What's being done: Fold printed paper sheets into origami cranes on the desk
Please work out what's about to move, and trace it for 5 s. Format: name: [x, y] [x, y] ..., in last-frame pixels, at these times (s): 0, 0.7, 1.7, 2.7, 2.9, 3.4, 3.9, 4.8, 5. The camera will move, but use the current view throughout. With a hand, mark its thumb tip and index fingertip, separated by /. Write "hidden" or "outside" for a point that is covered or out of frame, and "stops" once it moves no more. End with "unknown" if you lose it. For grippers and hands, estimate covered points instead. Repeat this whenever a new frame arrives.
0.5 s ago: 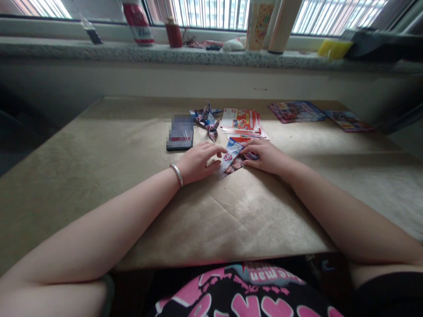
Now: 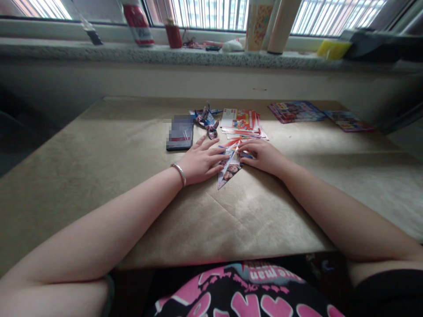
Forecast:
folded red and blue printed paper sheet: [231, 164] [233, 162] [233, 164] [230, 164] [230, 163] [231, 160] [231, 152] stops
left hand: [223, 167]/[229, 158] [225, 168]/[228, 161] [223, 159]/[226, 143] [204, 167]/[206, 168] [202, 164]/[201, 167] [203, 163]/[201, 166] [204, 158]/[198, 161] [208, 160]/[213, 161] [210, 161]/[212, 160]
right hand: [240, 160]/[235, 154] [249, 146]/[250, 161] [240, 177]/[230, 151] [253, 174]/[246, 167] [255, 171]/[251, 168] [260, 164]/[256, 168] [261, 161]/[259, 162] [251, 160]/[255, 159] [252, 158]/[256, 159]

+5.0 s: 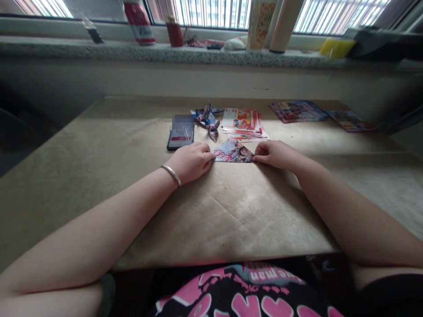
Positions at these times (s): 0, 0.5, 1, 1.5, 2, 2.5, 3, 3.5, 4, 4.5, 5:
folded red and blue printed paper sheet: [233, 153] [229, 148] [227, 148] [228, 147] stops
left hand: [211, 161]/[213, 160] [215, 160]/[221, 150] [221, 179]/[231, 166] [221, 170]/[226, 173] [219, 159]/[216, 162] [215, 155]/[215, 153] [221, 163]/[225, 159] [218, 161]/[222, 158] [219, 161]/[222, 157] [218, 157]/[222, 154] [217, 157]/[222, 154]
right hand: [254, 158]/[257, 159] [252, 163]/[251, 164] [249, 163]/[242, 157] [247, 161]/[240, 154] [243, 160]/[239, 160] [238, 162]/[231, 162] [238, 161]/[231, 160] [238, 161]/[233, 162] [238, 161]/[234, 162] [237, 158]/[233, 159] [239, 158]/[234, 158]

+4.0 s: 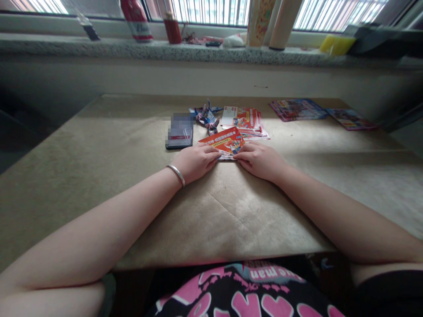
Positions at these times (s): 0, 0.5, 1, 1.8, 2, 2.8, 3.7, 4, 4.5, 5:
left hand: [218, 160]/[222, 157] [217, 157]/[222, 153] [217, 156]/[222, 153] [224, 165]/[226, 152] [224, 165]/[226, 152] [226, 168]/[232, 153] [227, 168]/[232, 154] [226, 168]/[232, 153] [227, 171]/[232, 154] [224, 170]/[233, 157]
right hand: [238, 160]/[234, 161] [237, 157]/[233, 158] [238, 157]/[234, 157] [248, 157]/[244, 160] [250, 156]/[247, 159] [252, 158]/[241, 160] [266, 159]/[257, 163] [257, 151]/[247, 155] [243, 159]/[237, 162] [242, 160]/[239, 163]

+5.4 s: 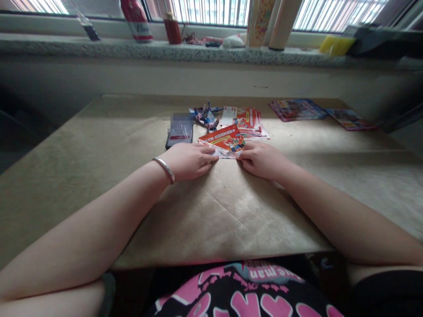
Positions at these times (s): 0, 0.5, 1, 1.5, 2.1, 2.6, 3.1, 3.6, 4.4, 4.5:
folded red and blue printed paper sheet: [225, 144] [225, 144] [227, 142] [228, 142] [229, 144] [231, 144] [231, 144] [232, 145] [237, 157] [237, 157]
left hand: [211, 165]/[218, 159] [205, 160]/[205, 164] [219, 169]/[225, 162] [217, 167]/[225, 162] [209, 165]/[216, 166] [204, 164]/[210, 168] [205, 164]/[210, 168] [212, 162]/[219, 159] [219, 171]/[220, 160] [219, 169]/[220, 159]
right hand: [242, 160]/[238, 163] [243, 160]/[239, 163] [239, 162]/[231, 162] [242, 160]/[231, 162] [257, 156]/[245, 161] [267, 151]/[258, 159] [270, 152]/[262, 160] [258, 148]/[246, 141] stops

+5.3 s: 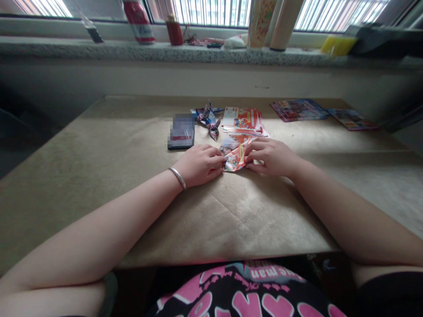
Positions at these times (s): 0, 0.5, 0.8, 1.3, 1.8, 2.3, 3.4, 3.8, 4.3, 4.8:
left hand: [223, 170]/[226, 162] [223, 171]/[232, 161] [220, 169]/[227, 168] [219, 171]/[232, 159] [220, 171]/[233, 161] [228, 177]/[238, 161] [227, 174]/[234, 162] [228, 174]/[233, 161] [227, 175]/[236, 159] [227, 173]/[233, 162]
right hand: [247, 165]/[244, 165] [244, 163]/[249, 170] [243, 157]/[248, 161] [244, 154]/[249, 159] [247, 152]/[254, 156] [245, 150]/[244, 146] [239, 153]/[245, 154] [239, 153]/[245, 155] [242, 154]/[248, 155] [239, 157]/[243, 159]

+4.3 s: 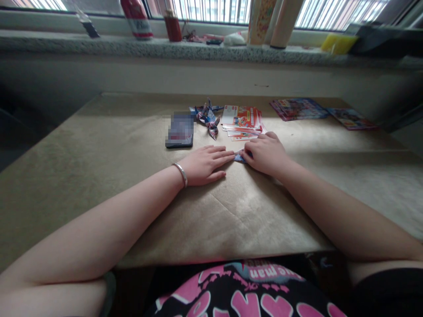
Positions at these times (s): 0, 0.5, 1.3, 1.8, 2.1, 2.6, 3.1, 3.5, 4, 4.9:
left hand: [226, 174]/[235, 158] [226, 172]/[232, 160] [227, 172]/[232, 160] [227, 172]/[232, 160] [226, 171]/[231, 161] [221, 163]/[222, 162] [226, 168]/[232, 160] [226, 167]/[233, 161] [222, 162]/[225, 162] [228, 171]/[232, 158]

